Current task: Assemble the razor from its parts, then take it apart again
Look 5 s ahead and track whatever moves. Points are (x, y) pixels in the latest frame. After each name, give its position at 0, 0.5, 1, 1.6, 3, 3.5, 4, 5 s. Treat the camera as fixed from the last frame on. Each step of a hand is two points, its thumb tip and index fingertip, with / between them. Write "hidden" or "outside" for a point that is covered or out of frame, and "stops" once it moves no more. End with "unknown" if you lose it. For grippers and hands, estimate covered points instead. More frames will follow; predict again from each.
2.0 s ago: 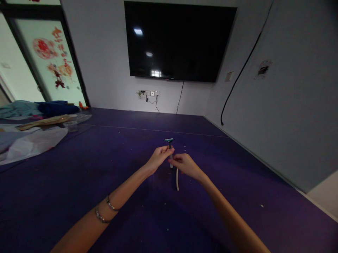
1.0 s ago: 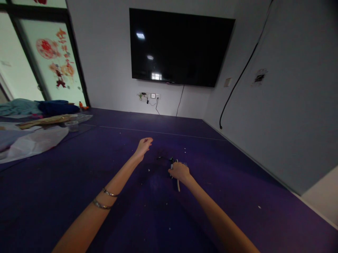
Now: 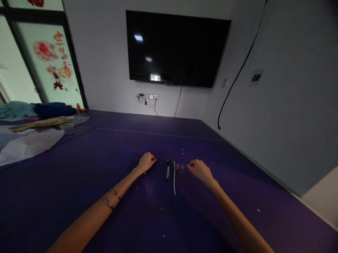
small dark razor cartridge: (155, 160) (156, 159) (174, 164) (175, 162) (176, 164) (176, 166) (181, 167) (180, 168)
left hand: (157, 161)/(156, 162) (157, 159)/(158, 160) (172, 164)/(175, 164) (173, 161)/(175, 157) (173, 166)/(173, 171) (174, 169)/(175, 167) (179, 171)/(180, 164) (179, 172)/(180, 169)
right hand: (189, 165)/(189, 169) (187, 163)/(186, 167) (179, 165)/(177, 164) (177, 165)/(176, 164) (180, 165)/(178, 163) (181, 166)/(180, 166) (186, 166)/(183, 166) (185, 167)/(181, 167)

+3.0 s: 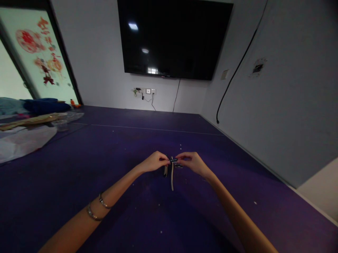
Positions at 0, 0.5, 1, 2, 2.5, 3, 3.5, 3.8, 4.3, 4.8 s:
black and silver razor: (166, 169) (166, 169) (166, 169) (166, 169) (166, 169) (166, 169) (167, 163) (167, 162) (173, 155) (177, 158)
left hand: (170, 162)/(171, 167) (171, 165)/(173, 163) (177, 167)/(178, 159) (176, 168)/(178, 164) (176, 168)/(177, 165) (175, 162)/(175, 160) (169, 170)/(163, 171) (169, 170)/(164, 172) (173, 164)/(168, 165) (177, 165)/(172, 166)
right hand: (178, 161)/(175, 159) (179, 162)/(177, 162) (183, 162)/(181, 162) (183, 162)/(179, 163) (183, 163)/(180, 163) (187, 158)/(186, 159) (187, 160)/(185, 160) (187, 160)/(184, 161) (182, 154)/(181, 153) (177, 157)/(178, 155)

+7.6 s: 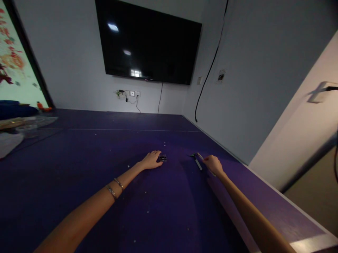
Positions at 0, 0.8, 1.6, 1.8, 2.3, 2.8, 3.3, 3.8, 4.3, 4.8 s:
clear razor cartridge tray: (162, 158) (162, 158) (179, 166) (189, 161) (209, 162) stops
left hand: (162, 162)/(162, 153) (161, 162)/(162, 154) (177, 171)/(177, 160) (174, 167)/(173, 157) (155, 162)/(154, 159) (155, 162)/(154, 159) (153, 160)/(154, 158) (137, 157)/(136, 154) (135, 158)/(133, 154) (134, 159)/(134, 155)
right hand: (204, 161)/(203, 162) (204, 158)/(203, 160) (181, 173)/(178, 163) (191, 167)/(188, 158) (214, 165)/(208, 159) (212, 165)/(207, 159) (185, 157)/(182, 153) (167, 161)/(168, 156) stops

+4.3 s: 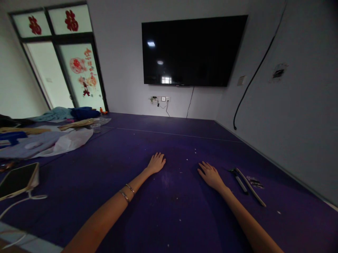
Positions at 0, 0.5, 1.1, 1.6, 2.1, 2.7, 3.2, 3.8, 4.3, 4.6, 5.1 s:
black and silver razor: (239, 181) (239, 181) (239, 181) (239, 181) (240, 180) (240, 180) (239, 179) (217, 163) (197, 161) (191, 165) (174, 163)
left hand: (165, 160)/(164, 155) (164, 160)/(164, 157) (164, 161)/(163, 156) (164, 161)/(163, 157) (164, 160)/(163, 156) (164, 160)/(163, 156) (164, 160)/(163, 156) (184, 162)/(186, 164) (199, 159)/(197, 167) (192, 162)/(190, 168) (175, 161)/(174, 164)
right hand: (199, 170)/(199, 164) (199, 170)/(199, 164) (200, 170)/(199, 165) (200, 170)/(199, 165) (221, 162)/(219, 155) (243, 182)/(241, 181) (245, 187)/(240, 185) (220, 168)/(216, 170) (201, 172)/(196, 169) (199, 172)/(198, 171) (250, 187)/(255, 190)

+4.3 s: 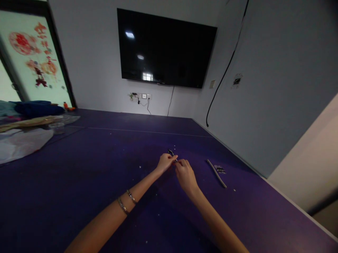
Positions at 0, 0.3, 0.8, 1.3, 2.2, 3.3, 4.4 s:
black and silver razor: (174, 157) (170, 162) (154, 162) stops
curved pale razor handle: (217, 174) (217, 174) (215, 172) (215, 171) (167, 164) stops
left hand: (177, 156)/(175, 163) (171, 158)/(169, 164) (155, 159)/(154, 162) (158, 161)/(154, 164) (157, 162)/(154, 165) (158, 162)/(154, 165) (144, 154)/(145, 155)
right hand: (179, 167)/(174, 165) (177, 167)/(176, 167) (217, 174)/(220, 176) (217, 175)/(220, 179) (167, 166)/(169, 169) (164, 166)/(167, 168) (220, 173)/(220, 165)

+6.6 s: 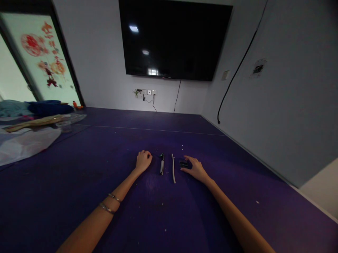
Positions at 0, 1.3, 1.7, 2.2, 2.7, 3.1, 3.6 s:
right hand: (183, 169)/(184, 157) (187, 168)/(188, 161) (186, 168)/(185, 162) (195, 163)/(193, 159) stops

